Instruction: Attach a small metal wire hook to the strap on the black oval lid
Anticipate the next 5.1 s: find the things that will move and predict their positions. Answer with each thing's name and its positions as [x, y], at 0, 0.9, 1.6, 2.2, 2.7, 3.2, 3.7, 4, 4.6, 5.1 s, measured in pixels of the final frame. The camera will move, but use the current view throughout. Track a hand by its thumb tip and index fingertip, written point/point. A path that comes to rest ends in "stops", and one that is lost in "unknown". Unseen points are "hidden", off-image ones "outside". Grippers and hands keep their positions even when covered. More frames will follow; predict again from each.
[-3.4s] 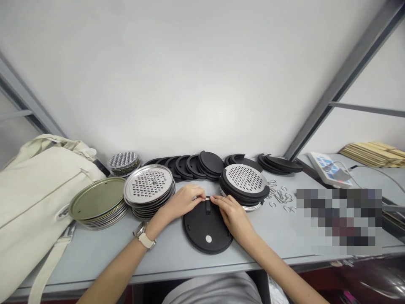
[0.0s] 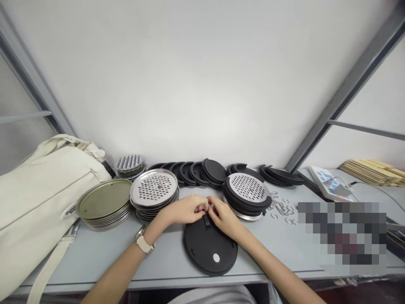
right hand: [210, 206]/[207, 209] [210, 207]/[205, 205] [210, 213]/[207, 214] [215, 212]/[212, 215] [215, 212]/[209, 211] [214, 213]/[211, 216] stops

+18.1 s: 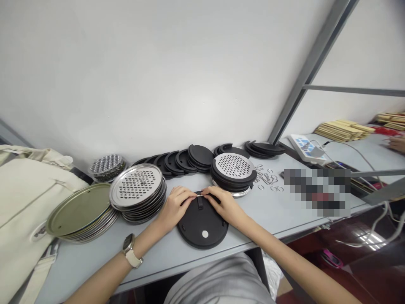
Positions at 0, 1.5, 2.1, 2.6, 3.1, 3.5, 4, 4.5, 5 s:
black oval lid with strap: [202, 220] [203, 229] stops
small metal wire hook: [199, 194] [196, 201] stops
right hand: [207, 196]/[201, 197] [204, 200]/[199, 204] [204, 203]/[197, 206] [203, 203]/[200, 207] stops

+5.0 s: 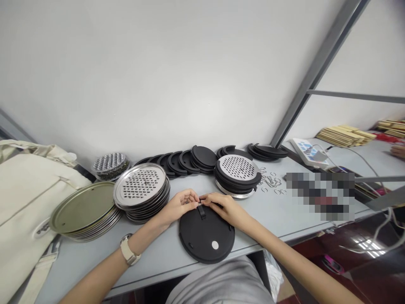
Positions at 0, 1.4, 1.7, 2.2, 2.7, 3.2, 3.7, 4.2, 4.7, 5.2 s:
left hand: [201, 204]/[199, 203] [201, 205]/[195, 201] [202, 207]/[194, 200] [199, 202]/[197, 200] [198, 202]/[199, 202] [197, 206]/[199, 206] [196, 205]/[200, 206] [196, 205]/[198, 205] [196, 205]/[194, 206] [193, 204]/[196, 208]

